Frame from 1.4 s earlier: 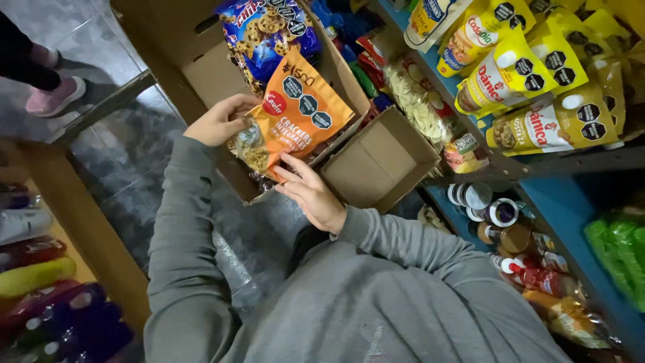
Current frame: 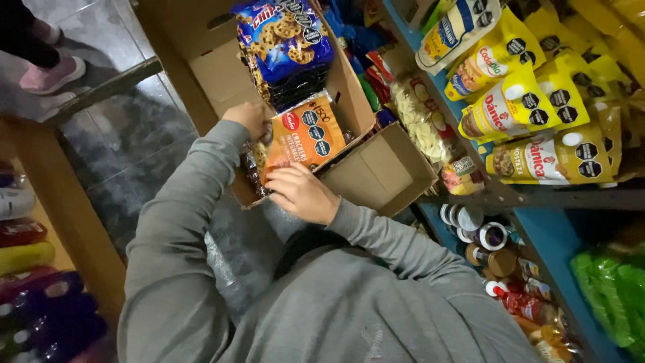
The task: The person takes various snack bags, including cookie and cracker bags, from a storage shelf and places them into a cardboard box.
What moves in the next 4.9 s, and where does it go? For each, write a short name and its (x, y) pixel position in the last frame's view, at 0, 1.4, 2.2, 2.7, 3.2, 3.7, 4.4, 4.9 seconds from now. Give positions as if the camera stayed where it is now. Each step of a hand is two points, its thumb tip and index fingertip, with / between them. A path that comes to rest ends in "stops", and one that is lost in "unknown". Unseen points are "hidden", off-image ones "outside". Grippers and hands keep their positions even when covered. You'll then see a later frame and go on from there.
orange cracker bag with handwritten price: (299, 136) (314, 138) (314, 138) (314, 138) (314, 138) (314, 138) (314, 138) hidden
orange cracker bag: hidden outside outside outside outside (640, 268) (481, 162) (319, 116)
left hand: (268, 125)/(263, 119) (393, 211)/(412, 203) (601, 328)/outside outside outside (583, 313)/(602, 310) (404, 230)/(407, 209) (290, 169)/(284, 143)
right hand: (273, 192)/(265, 187) (388, 217)/(389, 202) (631, 346)/(629, 324) outside outside (561, 317)/(579, 314) (446, 235)/(460, 231) (346, 190)/(345, 169)

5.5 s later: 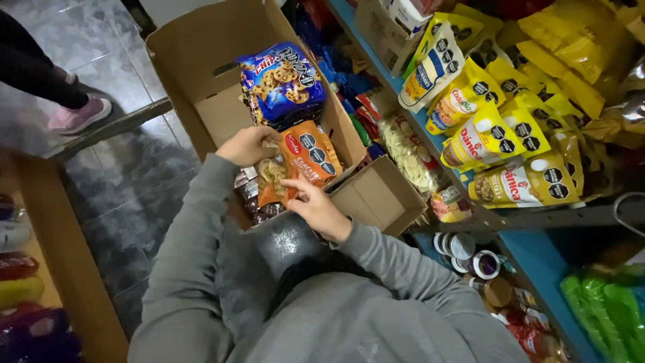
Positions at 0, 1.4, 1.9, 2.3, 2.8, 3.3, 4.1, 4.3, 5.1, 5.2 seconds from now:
left hand: (277, 151)/(281, 139) (291, 159)/(275, 143) (286, 153)/(283, 139) (280, 157)/(273, 145) (354, 199)/(362, 189) (451, 258)/(461, 263) outside outside (630, 320)/outside (620, 329)/outside
right hand: (288, 204)/(277, 183) (285, 219)/(276, 213) (285, 224)/(275, 219) (317, 247)/(305, 242) (429, 255)/(416, 244) (530, 308)/(522, 290) outside outside outside (605, 360)/outside

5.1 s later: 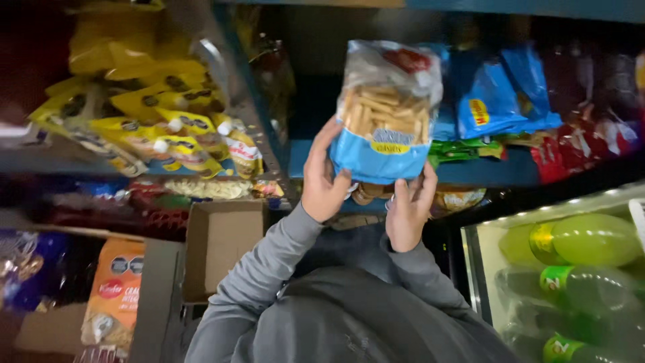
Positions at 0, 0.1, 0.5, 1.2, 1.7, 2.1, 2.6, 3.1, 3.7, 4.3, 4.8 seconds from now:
blue and white breadstick bag: (388, 111) (382, 125) (332, 174) (70, 292) (71, 300) (104, 283) (109, 277) (108, 280) (107, 281) stops
dark blue chocolate chip cookie bag: (30, 270) (30, 270) (30, 270) (30, 270) (30, 270) (30, 270) (30, 270) (30, 270) (30, 270) (22, 260) (8, 268)
left hand: (346, 164)/(335, 120) (330, 185)/(329, 149) (266, 239)/(261, 227) outside (103, 353)/(57, 355) (125, 321)/(103, 322) (129, 304)/(115, 301) (124, 305)/(87, 311) (122, 307)/(97, 308) outside (6, 283)/outside
right hand: (397, 180)/(422, 156) (382, 190)/(405, 169) (323, 215)/(355, 188) (142, 295)/(133, 266) (113, 277)/(98, 265) (148, 252)/(140, 246) (145, 256)/(158, 250) (145, 256)/(158, 255) (139, 260)/(150, 257) (130, 259)/(146, 260) (133, 260)/(145, 260)

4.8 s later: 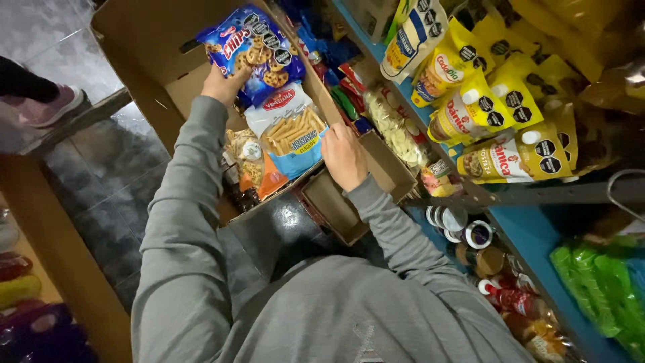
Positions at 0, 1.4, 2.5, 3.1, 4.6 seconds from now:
dark blue chocolate chip cookie bag: (250, 52) (264, 65) stops
blue and white breadstick bag: hidden outside outside outside (587, 277)
left hand: (246, 64)/(231, 55) (250, 84)/(209, 56) (573, 300)/(600, 303) (622, 288)/outside (574, 304)/(590, 258)
right hand: (324, 138)/(330, 147) (371, 185)/(365, 165) (631, 348)/outside outside (586, 341)/(586, 322)

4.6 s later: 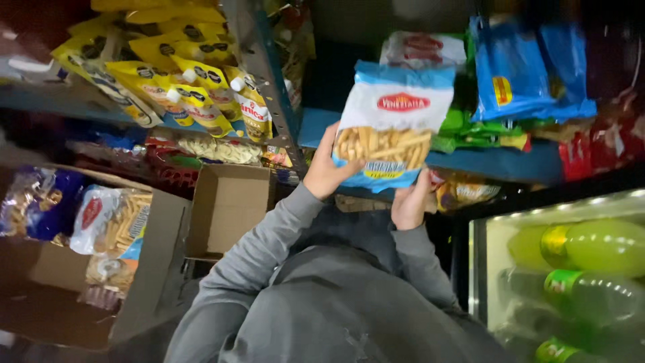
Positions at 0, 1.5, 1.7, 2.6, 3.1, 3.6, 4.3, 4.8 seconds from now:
blue and white breadstick bag: (393, 126) (21, 284) (21, 261) (108, 224) (109, 223) (92, 224) stops
left hand: (366, 156)/(349, 118) (23, 321)/outside (34, 283)/(9, 289) (99, 248)/(68, 262) (112, 245)/(86, 247) (132, 235)/(108, 234) (314, 188)/(324, 185) (382, 143)/(374, 111)
right hand: (426, 168)/(420, 154) (229, 229)/(217, 220) (234, 225)/(223, 215) (248, 218)/(237, 209) (252, 215)/(241, 206) (288, 204)/(277, 193) (365, 196)/(360, 180) (421, 166)/(436, 145)

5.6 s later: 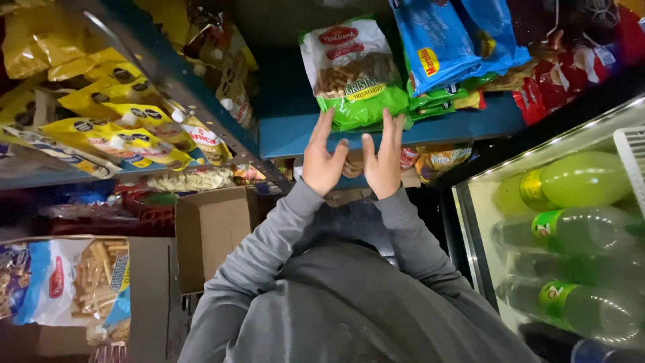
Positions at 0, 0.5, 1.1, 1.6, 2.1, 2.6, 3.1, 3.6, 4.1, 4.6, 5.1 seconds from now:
green and white breadstick bag: (353, 75) (337, 89) (332, 91) (324, 99) (312, 113) (309, 118) (322, 132) (278, 162) (192, 225) (106, 302) (26, 326)
blue cracker pack with yellow label: (433, 42) (433, 42) (378, 52) (367, 47) (359, 55) (365, 77) stops
left hand: (343, 141)/(332, 108) (321, 134)/(303, 115) (321, 120)/(302, 103) (319, 135)/(292, 114) (297, 150)/(266, 124) (297, 150)/(259, 128) (303, 177)/(277, 147) (268, 216)/(223, 192) (206, 269)/(138, 263) (142, 335)/(68, 362) (65, 352)/outside
right hand: (366, 135)/(385, 109) (389, 130)/(404, 124) (378, 90)/(409, 65) (375, 82)/(399, 56) (367, 97)/(389, 71) (365, 146)/(384, 138) (350, 153)/(347, 144) (324, 181)/(324, 151) (257, 219)/(248, 188) (167, 267)/(175, 250) (81, 278)/(81, 268)

